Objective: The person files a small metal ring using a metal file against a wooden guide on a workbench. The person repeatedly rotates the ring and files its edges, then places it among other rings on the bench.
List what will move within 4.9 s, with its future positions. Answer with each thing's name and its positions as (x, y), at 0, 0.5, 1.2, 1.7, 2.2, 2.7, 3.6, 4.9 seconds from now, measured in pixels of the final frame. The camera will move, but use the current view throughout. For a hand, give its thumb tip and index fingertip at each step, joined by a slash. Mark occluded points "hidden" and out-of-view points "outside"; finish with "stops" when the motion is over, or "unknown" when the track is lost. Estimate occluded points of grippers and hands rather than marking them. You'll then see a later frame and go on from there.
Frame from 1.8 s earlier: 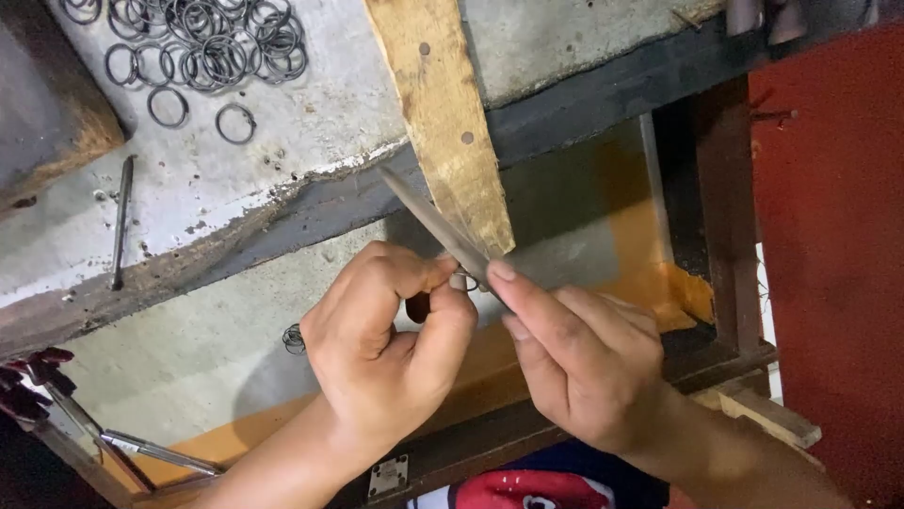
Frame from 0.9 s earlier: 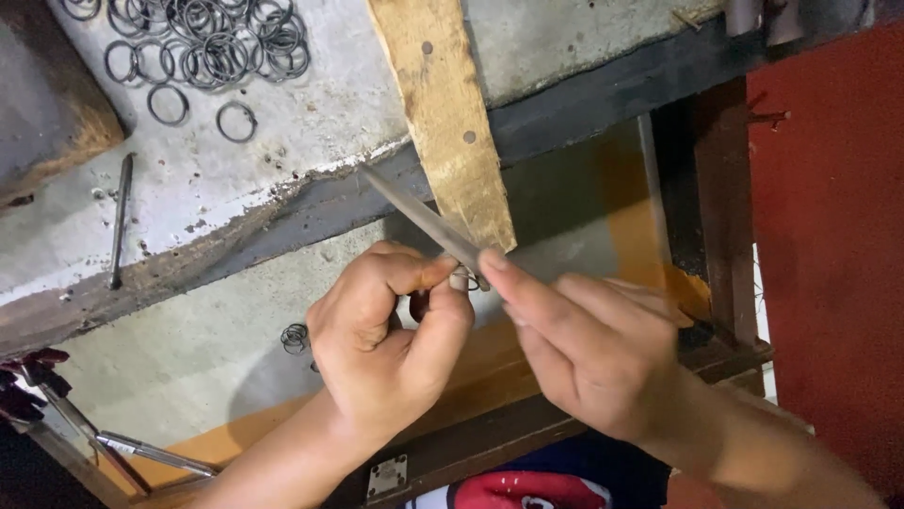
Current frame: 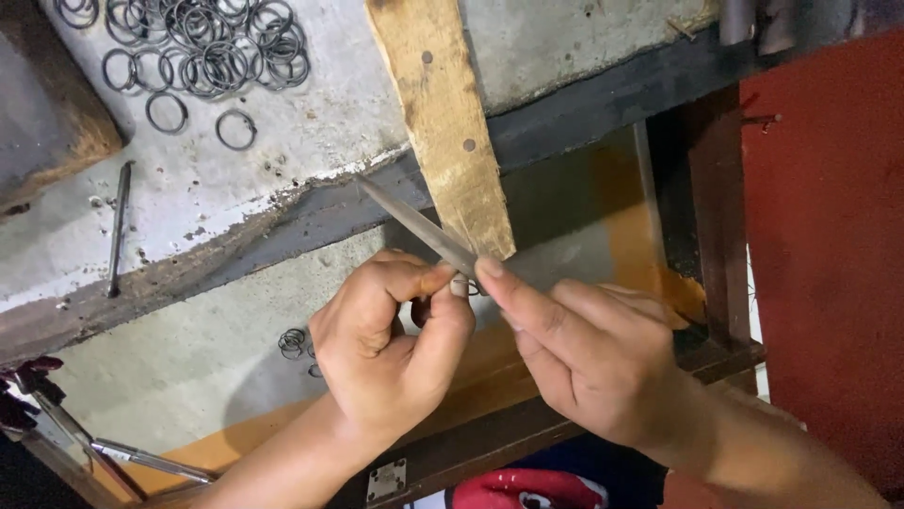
tapered metal hand file: (431, 235) (536, 293) (536, 309) (442, 244) (546, 299) (476, 270) (504, 286) (491, 284)
small dark metal ring: (466, 286) (467, 284) (465, 284) (467, 286) (464, 282) (467, 285) (464, 281) (482, 330)
left hand: (448, 277)/(442, 283) (444, 277)/(441, 283) (441, 281)/(444, 283) (440, 279)/(444, 282) (439, 281)/(443, 284) (441, 284)/(442, 279) (442, 279)/(443, 281) (473, 331)/(470, 316)
right hand: (512, 305)/(491, 267) (596, 353)/(583, 319) (589, 372)/(580, 340) (514, 309)/(502, 276) (600, 360)/(591, 323) (544, 333)/(528, 301) (562, 344)/(551, 313) (501, 356)/(506, 327)

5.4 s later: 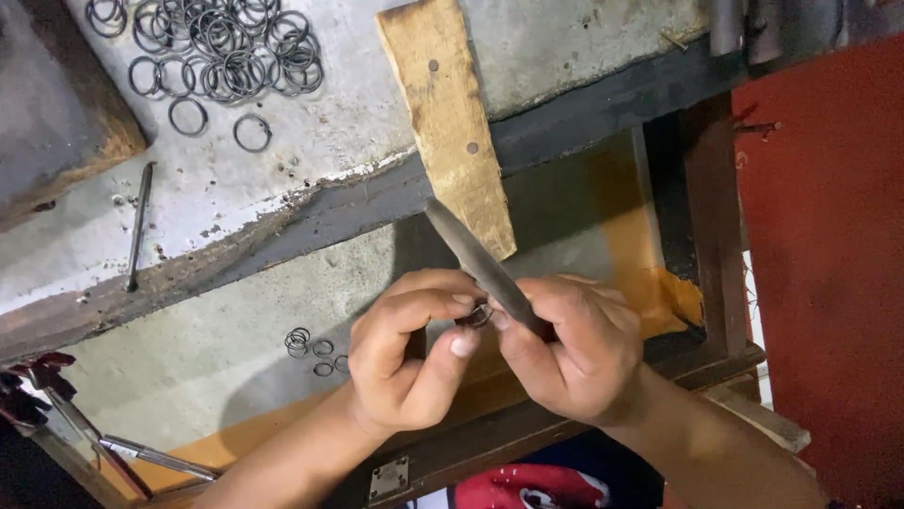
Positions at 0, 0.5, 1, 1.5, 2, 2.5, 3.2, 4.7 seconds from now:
tapered metal hand file: (489, 273) (478, 245) (482, 238) (513, 232) (515, 303) (506, 299) (509, 289) (517, 288)
small dark metal ring: (475, 314) (471, 291) (469, 287) (488, 300) (487, 302) (481, 302) (477, 291) (479, 282)
left hand: (465, 332)/(462, 306) (455, 303)/(454, 283) (456, 293)/(449, 277) (475, 308)/(466, 296) (479, 302)/(471, 294) (466, 305)/(465, 292) (473, 297)/(464, 272) (468, 289)/(457, 265)
right hand: (505, 314)/(510, 296) (488, 300)/(500, 278) (484, 303)/(497, 285) (510, 313)/(508, 291) (549, 327)/(529, 292) (566, 310)/(550, 282) (564, 303)/(547, 278) (571, 305)/(562, 284)

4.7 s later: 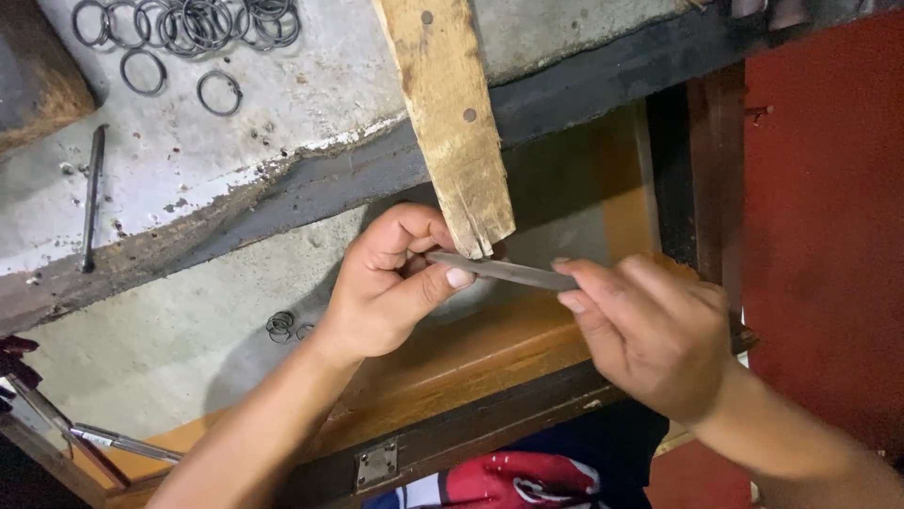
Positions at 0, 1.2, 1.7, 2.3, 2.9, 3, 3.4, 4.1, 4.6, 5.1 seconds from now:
tapered metal hand file: (516, 273) (508, 283) (556, 284) (507, 272) (472, 269) (497, 269) (557, 290) (551, 285) (569, 272) (514, 270)
right hand: (572, 291)/(562, 269) (574, 302)/(560, 272) (614, 304)/(597, 276) (567, 286)/(563, 262) (546, 281)/(540, 254) (563, 282)/(557, 254) (626, 306)/(605, 274) (614, 299)/(597, 267) (624, 292)/(607, 268) (574, 291)/(559, 266)

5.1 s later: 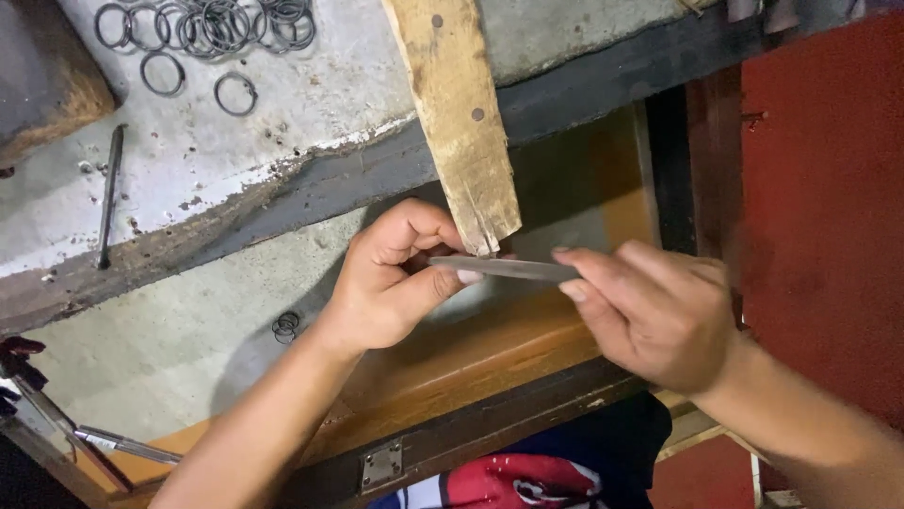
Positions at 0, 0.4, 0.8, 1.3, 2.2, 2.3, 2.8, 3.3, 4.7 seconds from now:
tapered metal hand file: (518, 269) (508, 271) (579, 275) (526, 268) (507, 265) (520, 266) (522, 274) (499, 268) (527, 275)
left hand: (473, 276)/(460, 248) (470, 273)/(459, 249) (471, 272)/(458, 252) (472, 273)/(455, 251) (479, 274)/(459, 272) stops
right hand: (577, 288)/(563, 264) (573, 292)/(559, 267) (638, 290)/(621, 262) (583, 291)/(570, 265) (564, 282)/(555, 252) (579, 290)/(568, 264) (580, 290)/(563, 260) (556, 285)/(546, 254) (584, 287)/(570, 261)

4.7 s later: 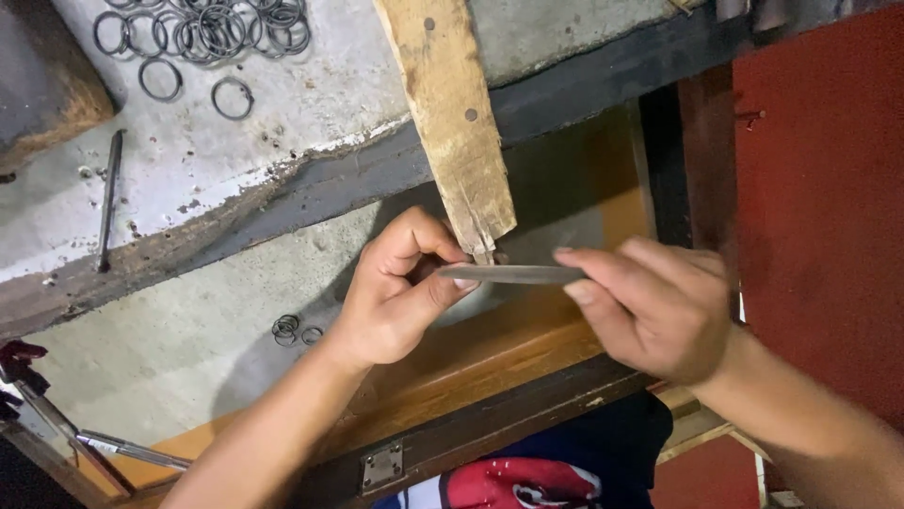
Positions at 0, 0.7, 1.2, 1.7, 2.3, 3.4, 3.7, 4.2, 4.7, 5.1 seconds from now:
tapered metal hand file: (523, 274) (638, 275) (572, 385) (588, 451) (590, 449) (530, 295) (542, 305) (537, 308) (532, 311) (490, 257)
small dark metal ring: (479, 270) (481, 281) (529, 422) (542, 451) (549, 437) (462, 272) (467, 272) stops
left hand: (471, 275)/(455, 267) (473, 292)/(460, 274) (506, 451)/(504, 427) (517, 463)/(522, 435) (526, 460)/(539, 419) (466, 282)/(450, 267) (471, 280)/(451, 264) (462, 278)/(448, 260) (457, 283)/(453, 253) (462, 271)/(448, 255)
right hand: (579, 285)/(565, 260) (668, 306)/(654, 274) (555, 425)/(558, 386) (558, 470)/(573, 444) (547, 468)/(565, 450) (577, 365)/(570, 319) (587, 372)/(579, 327) (589, 375)/(575, 326) (592, 372)/(575, 332) (565, 328)/(540, 290)

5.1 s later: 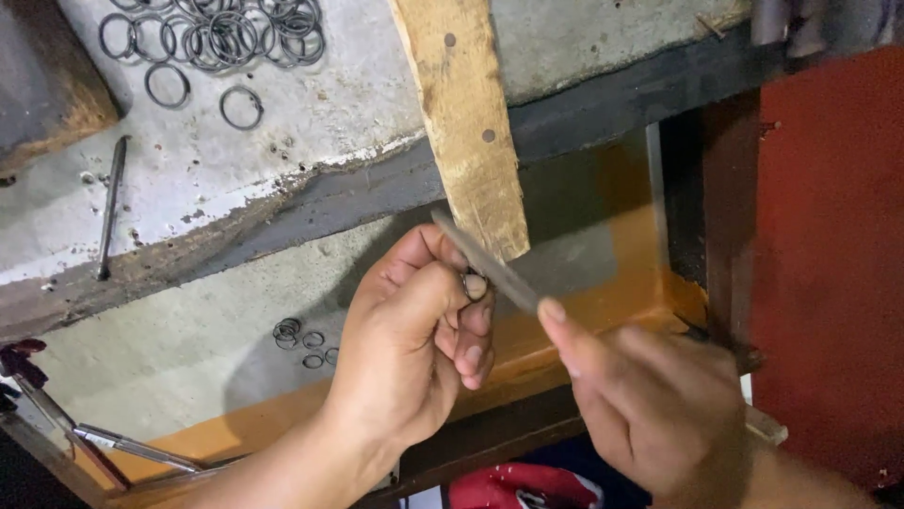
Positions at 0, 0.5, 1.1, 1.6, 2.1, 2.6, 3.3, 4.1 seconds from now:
tapered metal hand file: (499, 274) (508, 291) (494, 273) (480, 264) (475, 254) (509, 231) (538, 333) (573, 411)
small dark metal ring: (475, 284) (473, 285) (474, 283) (474, 284) (474, 282) (475, 284) (477, 282) (528, 475)
left hand: (470, 288)/(457, 272) (473, 294)/(464, 280) (468, 294)/(471, 276) (468, 292)/(467, 274) (466, 287)/(473, 269) (470, 288)/(461, 275) (457, 288)/(464, 274) (506, 501)/(508, 459)
right hand: (572, 351)/(549, 312) (578, 357)/(559, 323) (579, 345)/(548, 305) (566, 343)/(535, 296) (560, 333)/(532, 282) (585, 322)/(569, 266) (582, 397)/(578, 359) outside/(545, 450)

